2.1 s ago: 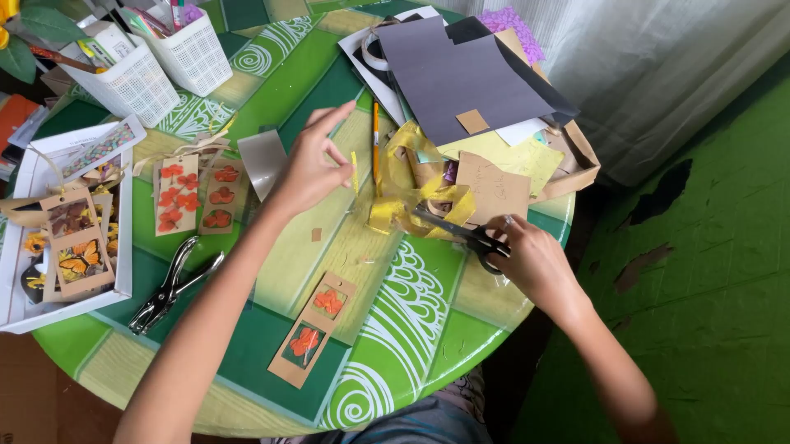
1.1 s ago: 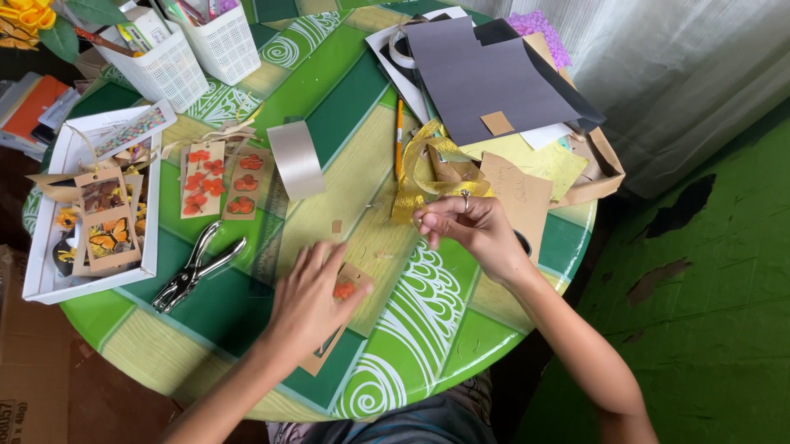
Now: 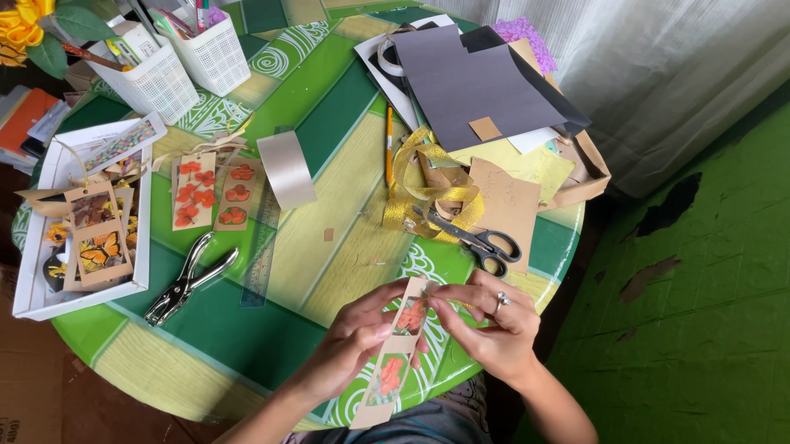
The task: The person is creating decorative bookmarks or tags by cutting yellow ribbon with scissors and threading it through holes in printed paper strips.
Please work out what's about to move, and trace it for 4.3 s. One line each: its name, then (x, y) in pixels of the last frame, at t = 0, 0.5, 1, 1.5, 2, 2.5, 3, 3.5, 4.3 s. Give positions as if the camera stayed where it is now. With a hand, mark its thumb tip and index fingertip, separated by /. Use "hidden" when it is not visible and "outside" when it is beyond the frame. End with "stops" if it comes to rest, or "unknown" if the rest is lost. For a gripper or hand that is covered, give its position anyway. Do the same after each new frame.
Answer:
brown bookmark with two orange flowers: (396, 349) (412, 340) (395, 335) (412, 324) (402, 248) (386, 132) (391, 170) (406, 196) (426, 165)
short strip of yellow ribbon: (434, 292) (459, 295) (467, 301) (460, 303) (430, 241) (420, 95) (392, 127) (391, 133) (411, 110)
left hand: (392, 329)/(421, 286) (414, 350)/(429, 292) (380, 283)/(432, 302) (424, 314)/(431, 311) (377, 249)/(383, 255) (383, 99)/(383, 108) (386, 118)/(384, 130) (387, 120)/(384, 126) (410, 127)/(420, 124)
right hand: (430, 301)/(436, 290) (433, 301)/(436, 293) (438, 306)/(441, 302) (432, 314)/(437, 304) (482, 240)/(479, 231) (449, 90)/(441, 58) (399, 152)/(396, 145) (400, 161)/(396, 154) (417, 115)/(406, 103)

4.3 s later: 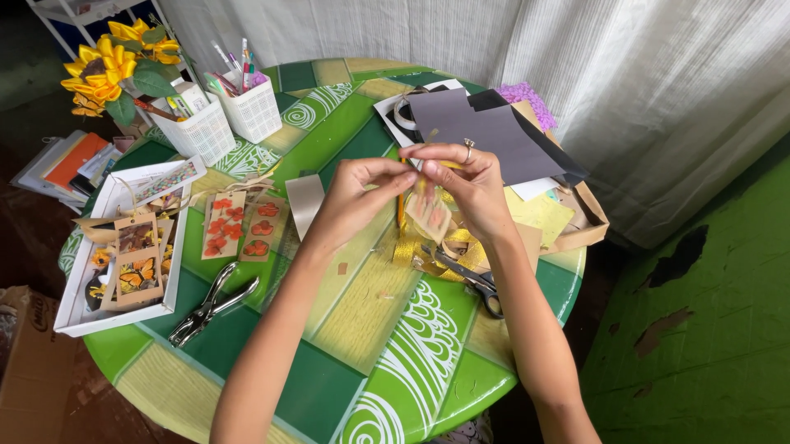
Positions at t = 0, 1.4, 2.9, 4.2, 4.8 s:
brown bookmark with two orange flowers: (427, 207) (420, 215) (398, 205) (406, 203) (403, 222)
short strip of yellow ribbon: (417, 163) (416, 145) (415, 152) (407, 156) (410, 163)
left hand: (416, 177)/(424, 175) (404, 156)/(408, 153) (406, 164)/(409, 148) (403, 173)/(398, 140) (424, 191)/(420, 174)
right hand: (422, 167)/(413, 157) (406, 163)/(407, 158) (409, 165)/(414, 158) (412, 163)/(415, 163) (406, 169)/(412, 165)

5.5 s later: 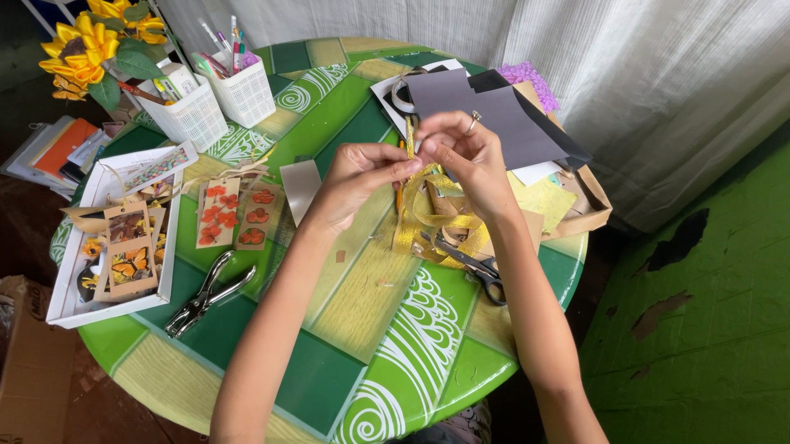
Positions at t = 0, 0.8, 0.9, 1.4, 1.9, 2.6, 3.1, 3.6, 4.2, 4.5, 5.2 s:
brown bookmark with two orange flowers: (404, 197) (394, 225) (397, 223) (400, 210) (402, 194) (399, 204) (402, 201) (410, 181) (409, 178) (406, 182) (409, 190)
short strip of yellow ribbon: (410, 141) (402, 133) (401, 139) (393, 144) (395, 148) (402, 151) (410, 147) (419, 143) (412, 132) (411, 136) (396, 154)
left hand: (418, 164)/(417, 162) (411, 147)/(411, 141) (406, 148)/(408, 146) (404, 150)/(404, 147) (407, 153)/(405, 145) (403, 162)/(401, 140) (404, 146)/(421, 150) (409, 143)/(406, 152) (403, 140)/(409, 149) (406, 145)/(409, 151) (405, 153)/(409, 143)
right hand: (425, 145)/(421, 125) (412, 156)/(413, 145) (410, 159)/(411, 145) (408, 157)/(409, 148) (410, 168)/(410, 157) (406, 166)/(406, 158) (410, 149)/(400, 144) (418, 146)/(418, 138) (428, 133)/(425, 122) (424, 139)/(419, 126) (409, 153)/(411, 148)

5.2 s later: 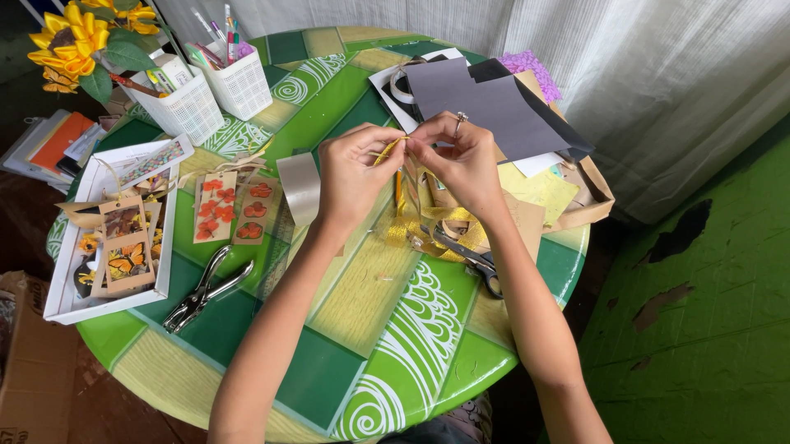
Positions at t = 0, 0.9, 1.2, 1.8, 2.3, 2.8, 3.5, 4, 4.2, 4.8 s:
brown bookmark with two orange flowers: (407, 183) (411, 198) (406, 186) (389, 198) (404, 153) (401, 179) (416, 149) (414, 172) (416, 163) (409, 168)
short strip of yellow ribbon: (394, 146) (411, 151) (412, 142) (408, 133) (410, 127) (412, 123) (395, 134) (404, 114) (419, 97) (411, 102)
left hand: (403, 145)/(407, 134) (410, 149)/(424, 147) (406, 140)/(418, 138) (397, 139)/(407, 127) (398, 135)/(401, 142) (381, 134)/(387, 141) (380, 130)/(380, 140) (336, 98)/(350, 108) (389, 135)/(387, 145) (392, 144)/(384, 143)
right hand: (408, 144)/(409, 139) (443, 127)/(437, 135) (413, 148)/(405, 137) (419, 134)/(415, 134) (427, 121)/(423, 123) (437, 114)/(432, 116) (421, 131)/(414, 137) (420, 139)/(416, 131) (431, 128)/(428, 122) (416, 135)/(415, 130)

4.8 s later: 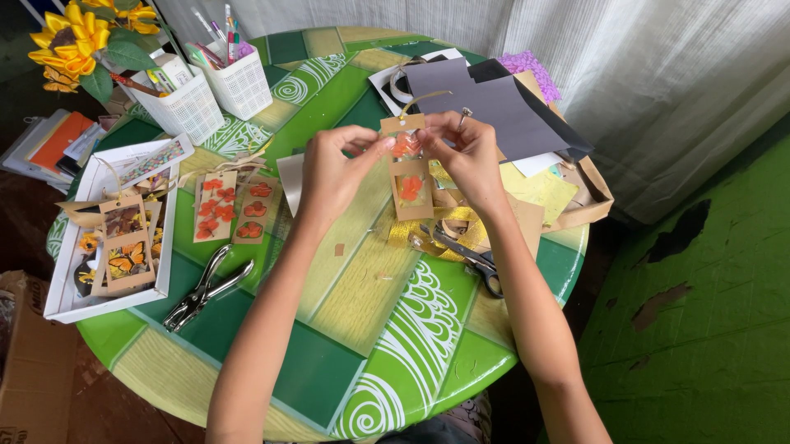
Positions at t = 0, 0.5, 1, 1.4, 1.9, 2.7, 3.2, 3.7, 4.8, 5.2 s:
brown bookmark with two orange flowers: (409, 166) (410, 163) (398, 179) (391, 187) (389, 204) (394, 206) (389, 215) (400, 192) (423, 191) (412, 304)
short strip of yellow ribbon: (411, 101) (413, 100) (383, 112) (400, 122) (419, 133) (397, 125) (401, 135) (373, 116) (419, 108) (426, 239)
left hand: (392, 143)/(384, 142) (389, 141)/(380, 139) (397, 140)/(390, 128) (405, 152)/(403, 137) (404, 164)/(414, 153) (414, 151)/(412, 144) (415, 158)/(421, 164) (384, 125)/(388, 130) (372, 120)/(397, 127) (412, 277)/(419, 275)
right hand: (416, 134)/(415, 129) (420, 131)/(419, 123) (407, 150)/(406, 139) (416, 131)/(416, 128) (419, 131)/(421, 132) (413, 145)/(410, 129) (402, 141)/(402, 144) (389, 164)/(392, 157) (413, 157)/(416, 121) (483, 269)/(479, 255)

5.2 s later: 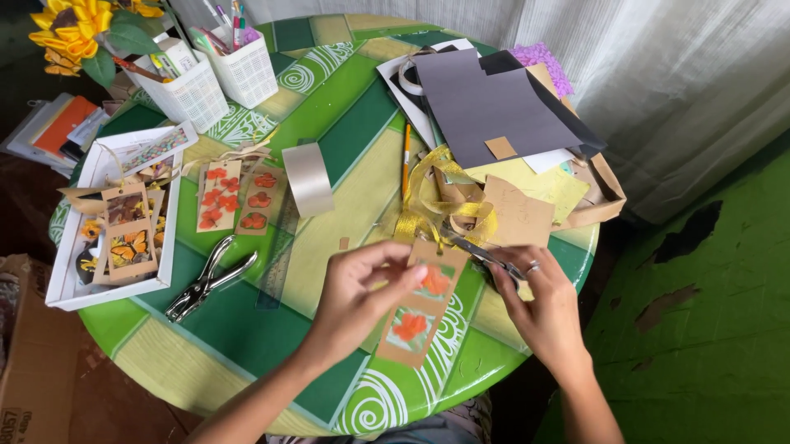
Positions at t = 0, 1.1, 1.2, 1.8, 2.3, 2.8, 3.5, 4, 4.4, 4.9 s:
black-handled scissors: (494, 261) (565, 264) (583, 297) (490, 313) (486, 314) (494, 308) (503, 399) (489, 389) (502, 397) (507, 375)
brown bookmark with two orange flowers: (422, 303) (416, 321) (395, 322) (401, 318) (407, 316) (407, 320) (416, 349) (420, 357) stops
short strip of yellow ribbon: (438, 237) (435, 289) (437, 286) (398, 284) (400, 284) (409, 275) (418, 282) (423, 290) (422, 286) (425, 292)
left hand: (423, 276)/(431, 274) (414, 315)/(412, 312) (409, 312)/(415, 304) (402, 316)/(405, 308) (404, 315)/(409, 306) (407, 318)/(418, 303) (415, 325)/(421, 325) (422, 330)/(419, 338) (419, 333)/(421, 300) (427, 336)/(422, 313)
right hand: (495, 269)/(490, 254) (562, 297)/(551, 264) (572, 326)/(573, 268) (521, 348)/(520, 291) (516, 348)/(511, 294) (520, 337)/(512, 305) (512, 421)/(494, 426) (540, 422)/(495, 407) outside (534, 410)/(542, 366)

